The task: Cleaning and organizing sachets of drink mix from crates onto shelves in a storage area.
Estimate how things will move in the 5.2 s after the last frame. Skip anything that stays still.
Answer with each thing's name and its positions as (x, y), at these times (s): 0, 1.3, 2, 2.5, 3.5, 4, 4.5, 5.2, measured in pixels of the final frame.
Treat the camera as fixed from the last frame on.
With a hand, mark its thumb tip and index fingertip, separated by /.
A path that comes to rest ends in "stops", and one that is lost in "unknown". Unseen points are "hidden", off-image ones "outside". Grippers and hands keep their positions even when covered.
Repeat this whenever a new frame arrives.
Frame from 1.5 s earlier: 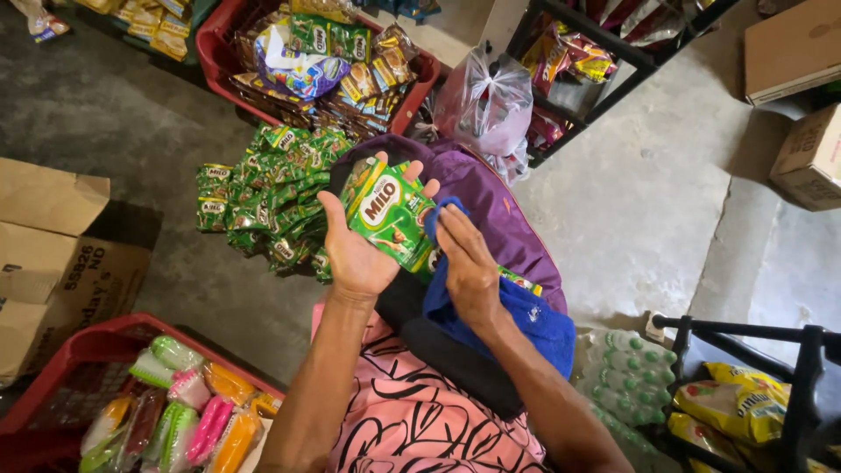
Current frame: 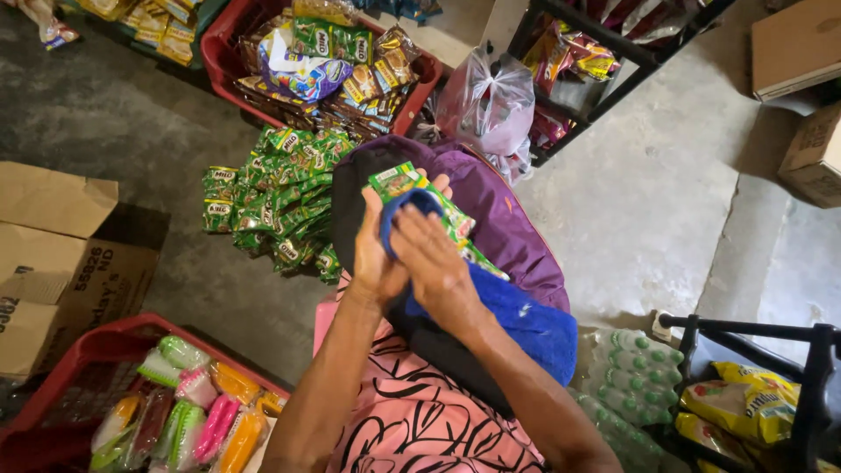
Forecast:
strip of green Milo sachets: (418, 200) (393, 214) (397, 208) (389, 210) (389, 195) (399, 202) (404, 196) (398, 209)
blue cloth: (497, 300) (494, 290) (490, 299) (496, 287) (495, 295) (495, 301) (494, 302) (481, 312)
left hand: (356, 200)/(408, 189) (345, 199)/(416, 177) (323, 180)/(411, 160) (342, 191)/(411, 179) (362, 185)/(423, 162) (346, 189)/(426, 165) (328, 180)/(408, 146) (324, 185)/(403, 150)
right hand: (408, 249)/(396, 230) (427, 232)/(406, 215) (418, 274)/(392, 251) (403, 225)/(383, 196) (427, 254)/(414, 238) (400, 258)/(391, 237) (417, 263)/(397, 239) (436, 235)/(423, 205)

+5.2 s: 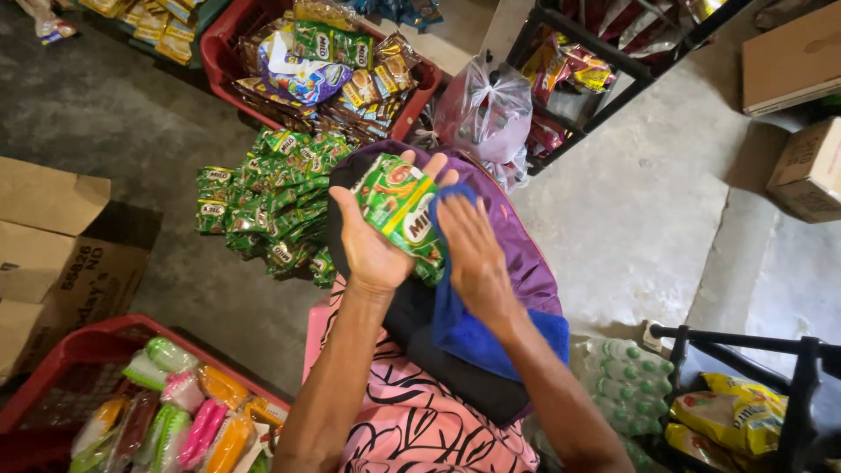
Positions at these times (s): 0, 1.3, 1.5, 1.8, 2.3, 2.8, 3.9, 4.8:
strip of green Milo sachets: (402, 210) (423, 206) (417, 202) (414, 194) (422, 197) (419, 200) (424, 211) (432, 213)
blue cloth: (484, 315) (484, 308) (494, 312) (508, 315) (511, 315) (502, 315) (500, 317) (516, 323)
left hand: (330, 183)/(410, 151) (385, 186)/(432, 173) (374, 178)/(440, 159) (371, 198)/(441, 177) (361, 184)/(441, 164) (375, 178)/(432, 160) (375, 190)/(439, 164) (379, 192)/(457, 170)
right hand: (441, 237)/(428, 206) (468, 223)/(475, 200) (453, 250)/(446, 227) (424, 246)/(410, 221) (434, 252)/(416, 230) (448, 252)/(471, 207) (466, 246)/(460, 232) (432, 269)/(430, 242)

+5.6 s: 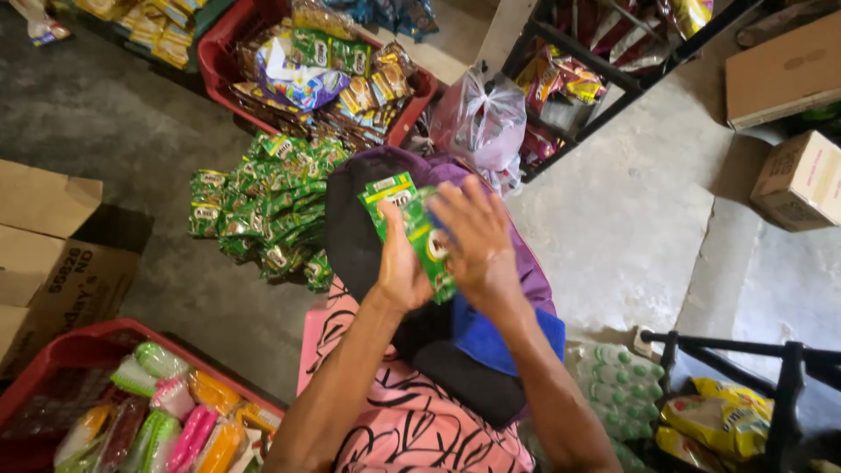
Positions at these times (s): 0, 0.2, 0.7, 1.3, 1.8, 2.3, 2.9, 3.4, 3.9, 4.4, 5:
strip of green Milo sachets: (415, 227) (420, 216) (424, 232) (424, 226) (437, 222) (435, 221) (429, 212) (436, 220) (438, 213) (435, 211) (430, 223)
blue cloth: (493, 322) (509, 314) (493, 309) (496, 311) (500, 308) (508, 316) (511, 319) (498, 312) (515, 323) (512, 321) (501, 317)
left hand: (375, 208)/(441, 198) (356, 189)/(434, 175) (373, 209)/(438, 199) (379, 203)/(440, 196) (373, 193)/(449, 183) (428, 190)/(462, 191) (392, 184)/(445, 171) (403, 193)/(446, 189) (384, 184)/(456, 178) (375, 195)/(456, 187) (365, 205)/(442, 199)
right hand: (434, 235)/(429, 199) (427, 285)/(412, 256) (449, 214)/(445, 173) (446, 218)/(448, 172) (485, 241)/(502, 210) (459, 242)/(465, 230) (434, 257)/(425, 245) (472, 239)/(492, 208) (452, 277)/(426, 250) (440, 265)/(437, 250) (472, 235)/(460, 211)

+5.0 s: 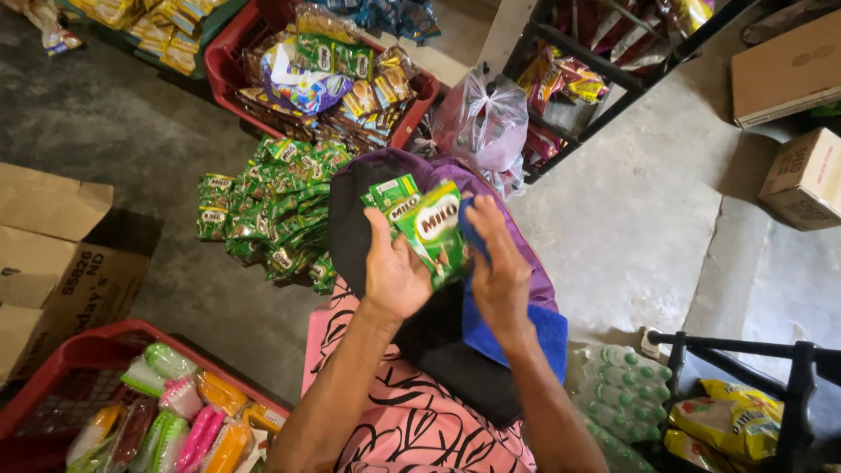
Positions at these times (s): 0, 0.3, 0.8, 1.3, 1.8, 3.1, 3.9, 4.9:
strip of green Milo sachets: (430, 227) (430, 216) (419, 222) (438, 239) (449, 261) (421, 223) (420, 232) (421, 221)
left hand: (366, 210)/(442, 203) (356, 196)/(443, 187) (347, 201)/(430, 181) (409, 223)/(455, 212) (450, 235)/(482, 226) (392, 205)/(451, 195) (394, 208)/(436, 201) (357, 195)/(429, 181)
right hand: (472, 238)/(459, 215) (433, 274)/(405, 255) (457, 249)/(445, 217) (477, 250)/(488, 235) (492, 262)/(504, 242) (438, 254)/(425, 229) (453, 257)/(452, 227) (436, 273)/(411, 254)

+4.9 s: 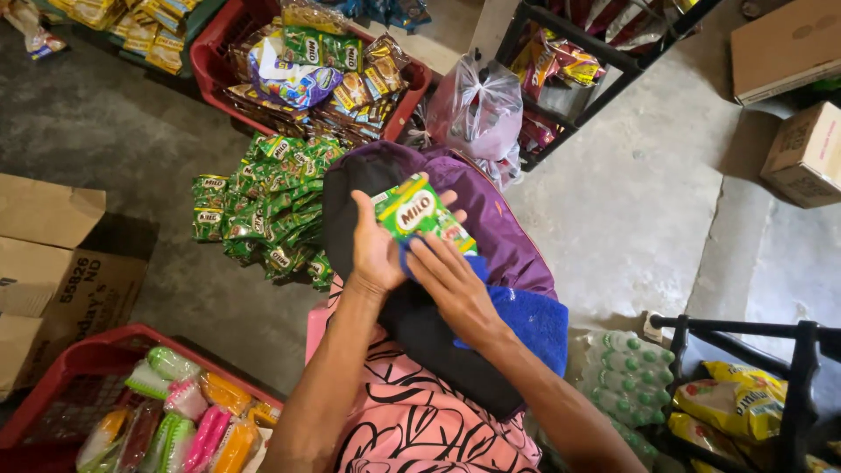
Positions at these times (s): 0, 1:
left hand: (353, 193)/(426, 176) (417, 211)/(453, 199)
right hand: (433, 270)/(408, 251) (467, 263)/(452, 245)

